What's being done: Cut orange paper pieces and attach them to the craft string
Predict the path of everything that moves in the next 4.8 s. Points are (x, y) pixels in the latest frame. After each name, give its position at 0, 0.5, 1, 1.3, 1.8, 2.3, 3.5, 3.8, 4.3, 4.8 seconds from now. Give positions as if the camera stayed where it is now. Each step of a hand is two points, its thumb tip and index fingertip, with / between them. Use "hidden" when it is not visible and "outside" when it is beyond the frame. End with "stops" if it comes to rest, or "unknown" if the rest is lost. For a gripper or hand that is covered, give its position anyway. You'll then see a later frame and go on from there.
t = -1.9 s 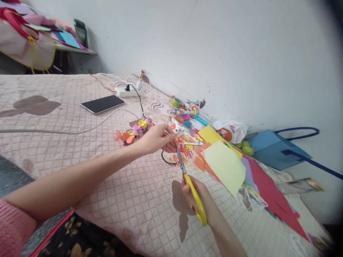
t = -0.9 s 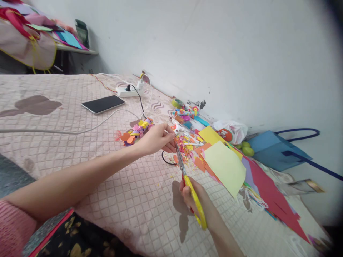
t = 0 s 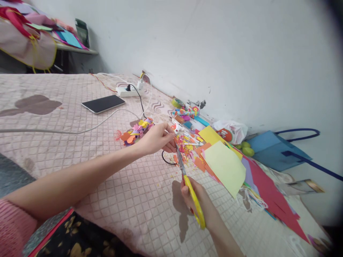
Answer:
yellow and red scissors: (186, 183) (186, 183) (186, 183) (186, 183) (186, 183) (186, 183) (186, 183) (186, 183) (186, 184) (198, 180)
right hand: (179, 183)/(183, 193) (181, 184)/(181, 192) (180, 183)/(183, 193) (180, 184)/(183, 194) (182, 186)/(182, 194) (185, 188)/(182, 194) (185, 187)/(180, 193) (185, 188)/(180, 194) (185, 188)/(181, 194) (195, 181)/(190, 186)

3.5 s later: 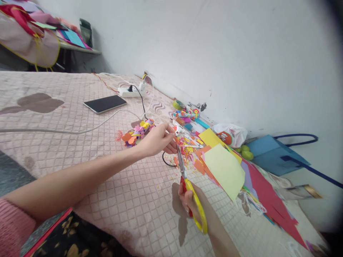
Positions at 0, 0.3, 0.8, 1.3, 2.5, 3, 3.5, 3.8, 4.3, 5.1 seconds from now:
yellow and red scissors: (186, 186) (186, 185) (186, 186) (198, 183) (218, 178) stops
white string with small orange pieces: (175, 139) (175, 139) (176, 141) (175, 145) (181, 161) (181, 156) (184, 164) (183, 165) (177, 159) (195, 150)
left hand: (178, 136)/(175, 135) (178, 137)/(174, 135) (179, 139)/(175, 138) (178, 139)/(174, 140) (183, 162)/(179, 163) (181, 148)/(179, 149) (184, 160)/(176, 165) (188, 162)/(182, 166) (180, 145)/(179, 149) (206, 126)/(199, 136)
right hand: (186, 190)/(180, 196) (186, 191)/(180, 197) (185, 191)/(181, 197) (195, 184)/(190, 189) (178, 164)/(182, 161) (181, 168)/(183, 164) (187, 167)/(189, 162) (180, 169)/(186, 162) (177, 172)/(180, 166) (203, 165)/(193, 169)

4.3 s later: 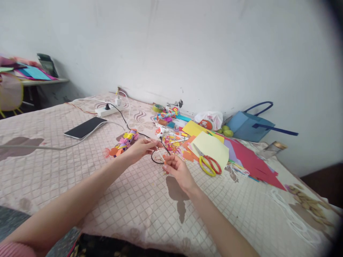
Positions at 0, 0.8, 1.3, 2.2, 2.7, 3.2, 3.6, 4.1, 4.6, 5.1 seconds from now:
white string with small orange pieces: (161, 156) (173, 143) (167, 135) (160, 130) (162, 142) (163, 148) (164, 151) (165, 155) stops
left hand: (160, 143)/(162, 147) (174, 122)/(172, 131) (175, 116)/(176, 126) (167, 113)/(169, 123) (165, 128)/(168, 131) (162, 134)/(164, 136) (164, 145)/(165, 144) (166, 155)/(164, 157) stops
right hand: (163, 166)/(166, 161) (183, 153)/(178, 159) (168, 142)/(165, 140) (157, 142)/(157, 146) (161, 154)/(162, 157) (164, 156)/(163, 160) (164, 158)/(166, 162) (163, 158)/(166, 162) (165, 156)/(165, 160) (166, 157)/(165, 160)

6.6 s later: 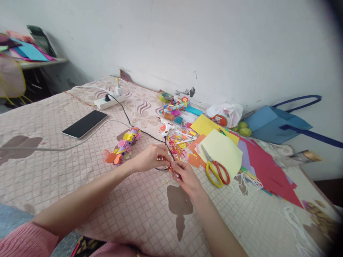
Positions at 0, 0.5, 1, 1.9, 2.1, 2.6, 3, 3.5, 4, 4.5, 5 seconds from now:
white string with small orange pieces: (170, 166) (171, 167) (167, 159) (169, 164) (166, 162) (161, 159) (159, 169) (163, 166) (172, 165) (163, 162) (163, 165)
left hand: (170, 163)/(173, 164) (169, 161)/(169, 164) (159, 140)/(159, 143) (172, 157)/(170, 163) (169, 152)/(167, 156) (157, 136)/(161, 136) (161, 141)/(162, 139) (157, 139)/(158, 141) (176, 166)/(171, 169) (170, 162)/(165, 162) (169, 169)/(170, 168)
right hand: (172, 163)/(171, 168) (171, 164)/(171, 168) (172, 165)/(170, 169) (167, 168)/(166, 171) (164, 170)/(163, 173) (158, 177)/(160, 181) (156, 184)/(158, 189) (175, 167)/(175, 167) (171, 165)/(173, 173) (190, 186)/(185, 185) (182, 194)/(178, 193)

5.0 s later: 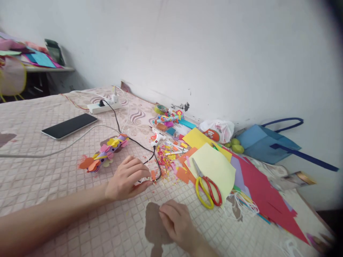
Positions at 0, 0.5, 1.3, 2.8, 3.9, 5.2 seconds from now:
yellow and red scissors: (204, 184) (204, 184) (204, 184) (207, 174) (209, 179) (209, 179)
orange paper piece: (183, 175) (183, 175) (183, 175) (183, 175) (185, 173) (173, 172)
left hand: (149, 180)/(150, 179) (152, 202)/(150, 205) (153, 206)/(147, 210) (153, 212)/(146, 216) (155, 255)/(144, 252) (164, 181)/(168, 180)
right hand: (163, 215)/(158, 214) (168, 209)/(164, 215) (167, 205)/(163, 209) (206, 181)/(208, 178) (191, 179)/(188, 177) (171, 183)/(180, 170)

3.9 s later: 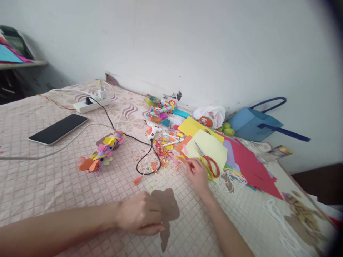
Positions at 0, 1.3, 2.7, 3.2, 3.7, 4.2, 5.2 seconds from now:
orange paper piece: (183, 160) (173, 160) (169, 166) (169, 171) (171, 171) (169, 175) (166, 175)
left hand: (164, 229)/(155, 229) (165, 170)/(169, 169) (166, 179)/(162, 184) (167, 183)/(169, 167) (165, 180)/(169, 177) (166, 180)/(169, 180) (167, 180)/(162, 177)
right hand: (189, 164)/(186, 163) (171, 171)/(178, 158) (167, 178)/(173, 166) (177, 178)/(174, 177) (186, 170)/(179, 177) (175, 176)/(174, 180) (171, 180)/(171, 181)

